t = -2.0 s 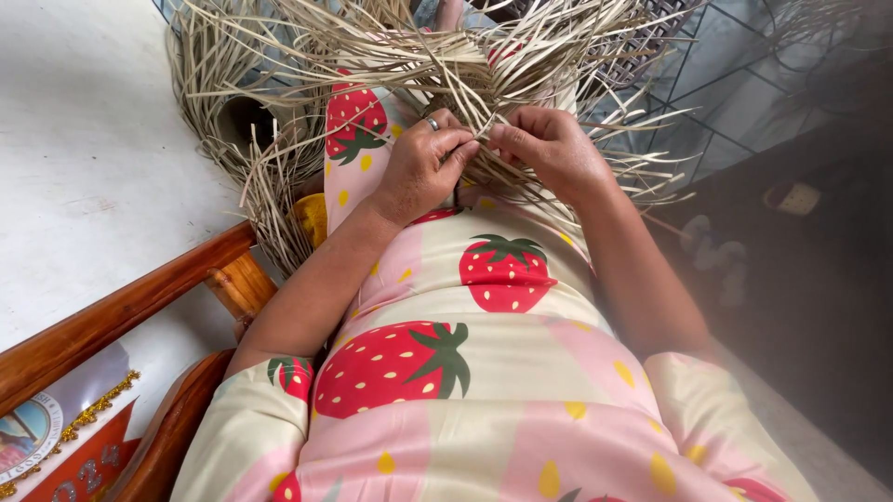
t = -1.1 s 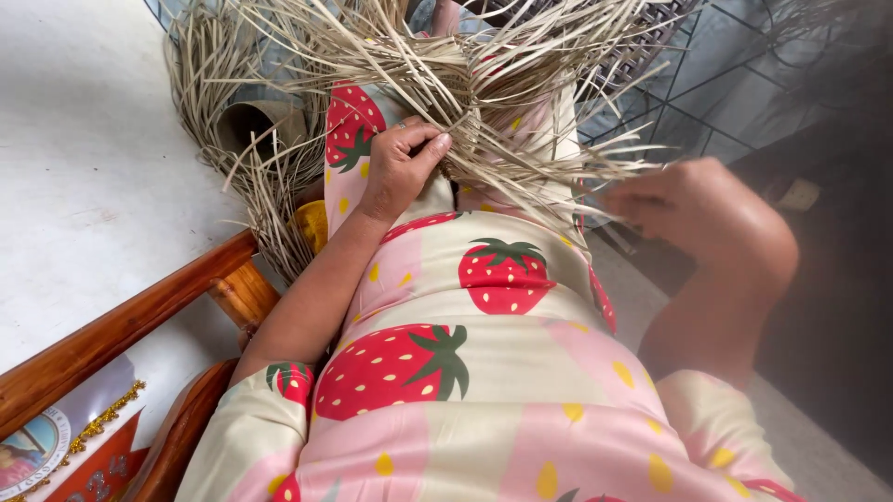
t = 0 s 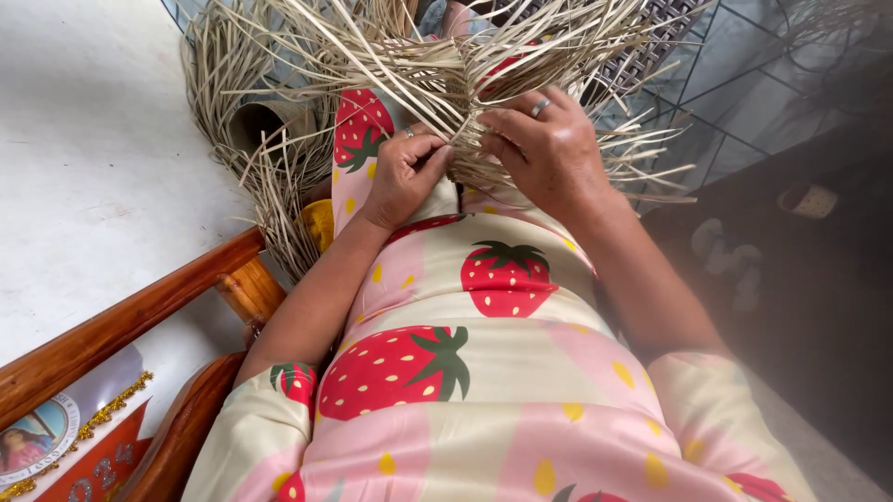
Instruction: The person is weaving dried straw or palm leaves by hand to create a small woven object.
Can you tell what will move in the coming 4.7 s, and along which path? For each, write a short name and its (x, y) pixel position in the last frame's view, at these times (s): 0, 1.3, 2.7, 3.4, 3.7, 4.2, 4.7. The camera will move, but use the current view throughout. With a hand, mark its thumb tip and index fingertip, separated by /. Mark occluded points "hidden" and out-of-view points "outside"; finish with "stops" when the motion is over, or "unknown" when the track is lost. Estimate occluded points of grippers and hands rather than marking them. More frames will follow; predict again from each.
left hand: (450, 152)/(451, 157) (459, 145)/(465, 151) (460, 148)/(461, 145) (455, 140)/(461, 133) (455, 141)/(460, 132) (463, 145)/(465, 138) (464, 146)/(461, 146)
right hand: (478, 137)/(481, 122) (472, 153)/(472, 149) (462, 131)/(465, 120) (486, 147)/(490, 139) (479, 136)/(492, 137) (476, 109)/(485, 94) (463, 111)/(459, 100)

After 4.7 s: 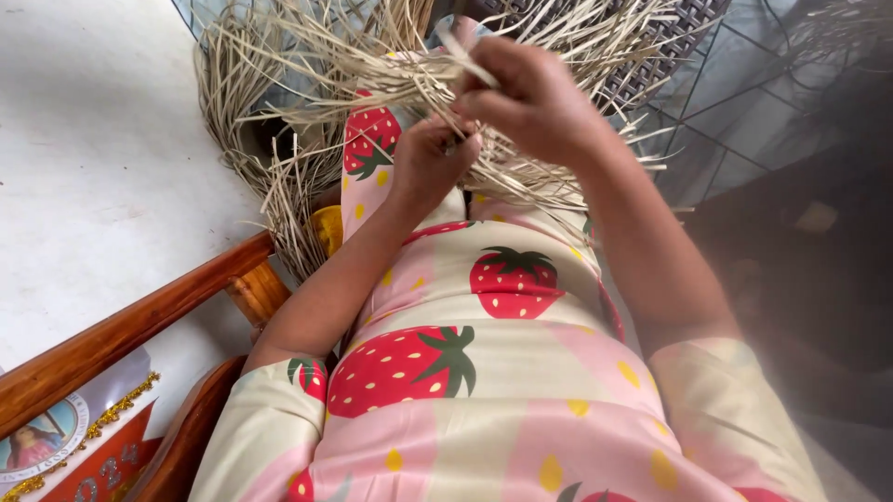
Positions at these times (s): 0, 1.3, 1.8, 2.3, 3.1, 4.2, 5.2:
left hand: (472, 148)/(469, 148) (464, 138)/(468, 133) (475, 147)/(479, 140) (462, 141)/(467, 133) (474, 140)/(476, 127) (475, 145)/(468, 141) (463, 113)/(452, 132)
right hand: (474, 113)/(471, 102) (487, 148)/(490, 143) (489, 114)/(486, 90) (509, 173)/(501, 155) (492, 140)/(490, 138) (493, 121)/(491, 115) (554, 192)/(612, 124)

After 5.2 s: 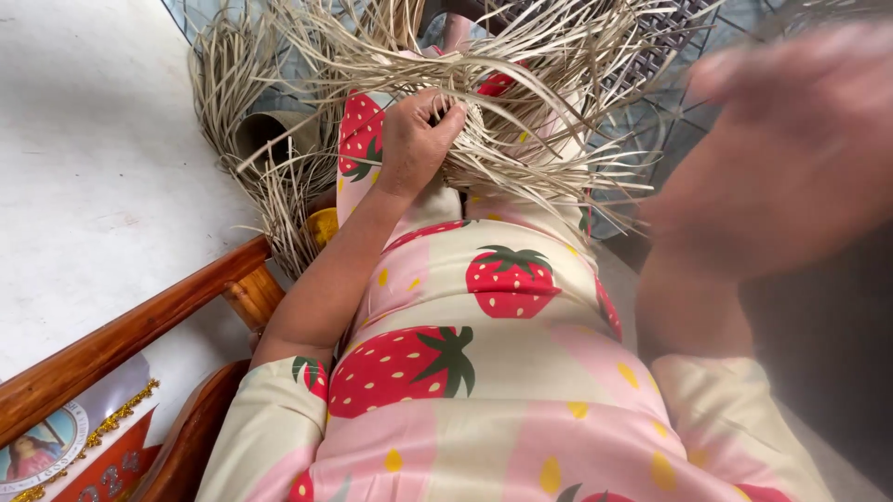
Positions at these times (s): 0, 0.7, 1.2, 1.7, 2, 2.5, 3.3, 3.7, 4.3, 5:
partly woven straw piece with long loose strands: (467, 112) (462, 116) (463, 109) (471, 104) (474, 93) (461, 101) (453, 105) (458, 111) (458, 103) (453, 96)
left hand: (458, 110)/(447, 130) (353, 31)/(362, 44) (491, 125)/(443, 105) (491, 127)/(461, 113) (479, 82)/(478, 103) (475, 124)/(465, 118) (441, 129)/(444, 121) (399, 106)/(408, 113) (443, 128)/(440, 112) (458, 128)/(461, 124)
right hand: (551, 191)/(610, 123) (479, 154)/(504, 163) (479, 157)/(499, 166) (469, 166)/(487, 174) (455, 160)/(479, 168) (489, 159)/(483, 141) (488, 117)/(463, 101) (486, 100)/(471, 96) (483, 106)/(469, 100) (457, 113)/(445, 97)

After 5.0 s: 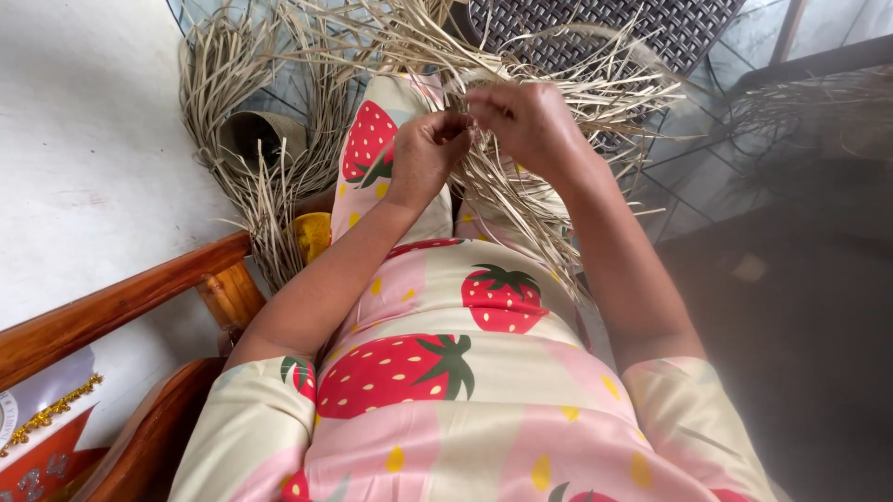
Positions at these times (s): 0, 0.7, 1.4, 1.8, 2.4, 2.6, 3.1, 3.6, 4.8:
partly woven straw piece with long loose strands: (472, 109) (471, 107) (474, 113) (473, 116) (463, 123) (465, 124) (467, 118) (459, 122) (458, 111)
left hand: (468, 140)/(472, 137) (451, 126)/(459, 114) (452, 125)/(456, 130) (471, 123)/(469, 108) (335, 31)/(331, 32) (299, 29)/(246, 11) (452, 115)/(462, 105) outside (443, 98)/(465, 77)
right hand: (476, 124)/(466, 108) (481, 160)/(476, 151) (545, 178)/(535, 154) (473, 170)/(497, 182) (468, 198)/(491, 206) (473, 193)/(494, 202) (475, 191)/(495, 201) (487, 189)/(504, 199) (491, 184)/(511, 201)

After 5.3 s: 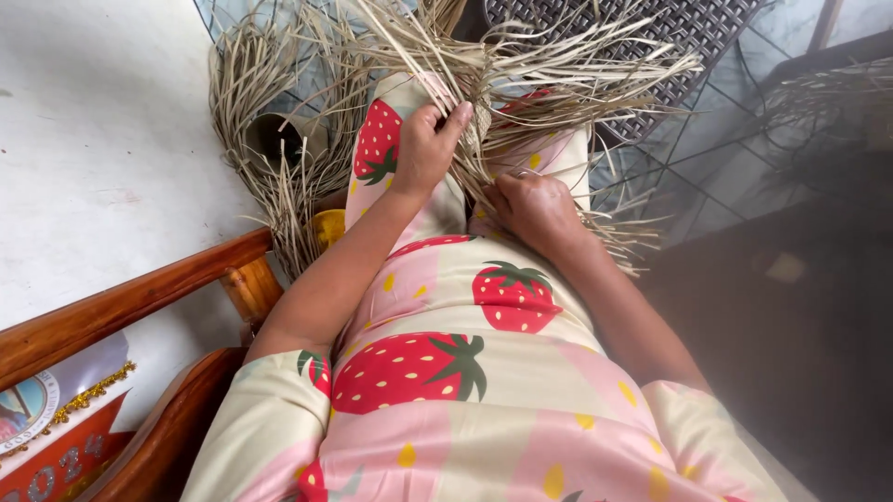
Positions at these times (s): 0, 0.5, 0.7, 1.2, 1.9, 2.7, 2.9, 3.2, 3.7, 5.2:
partly woven straw piece with long loose strands: (472, 112) (481, 111) (479, 112) (485, 112) (481, 117) (502, 109) (500, 115) (483, 125) (478, 125) (470, 133)
left hand: (475, 107)/(462, 134) (468, 96)/(459, 128) (468, 100)/(460, 133) (480, 132)/(483, 121) (485, 131)/(473, 116) (492, 117)/(458, 33) (491, 120)/(450, 25) (466, 120)/(430, 50) (463, 113)/(454, 108) (286, 53)/(294, 35)
right hand: (493, 193)/(514, 201) (481, 188)/(486, 145) (483, 186)/(488, 145) (516, 129)/(513, 125) (500, 128)/(501, 120) (472, 135)/(470, 135) (399, 224)/(406, 218) (500, 115)/(494, 107) (487, 110)/(491, 108) (512, 122)/(510, 116)

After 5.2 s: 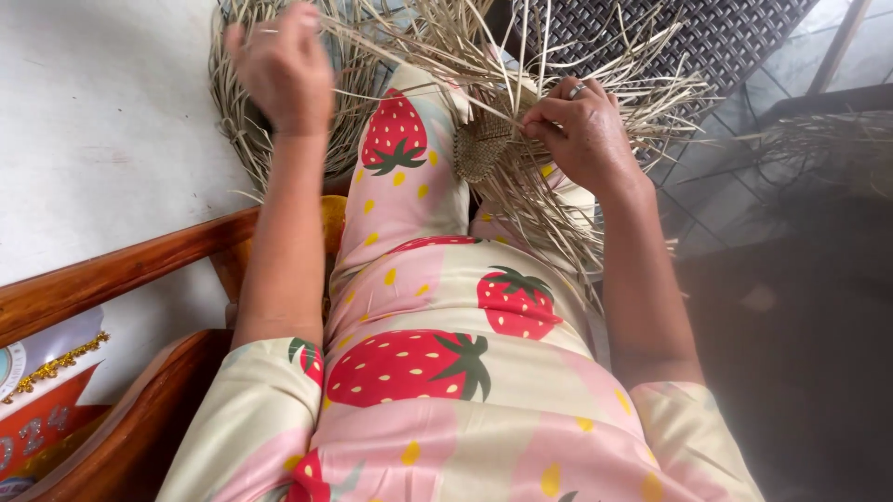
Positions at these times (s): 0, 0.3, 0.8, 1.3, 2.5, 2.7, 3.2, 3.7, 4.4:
partly woven straw piece with long loose strands: (488, 137) (494, 136) (506, 122) (508, 113) (511, 116) (509, 113) (513, 126) (511, 128) (501, 128)
left hand: (314, 32)/(326, 15) (460, 100)/(464, 92) (498, 135)/(494, 141) (494, 152)/(491, 153) (501, 156)/(502, 162) (497, 156)/(497, 161) (482, 150)/(483, 156) (471, 153)/(476, 156) (475, 154)/(483, 156)
right hand: (531, 131)/(529, 125) (524, 129)/(520, 121) (521, 156)/(527, 150) (523, 149)/(517, 164) (518, 152)/(521, 160) (526, 150)/(522, 159) (494, 199)/(498, 194) (550, 165)/(552, 147) (508, 171)/(509, 165)

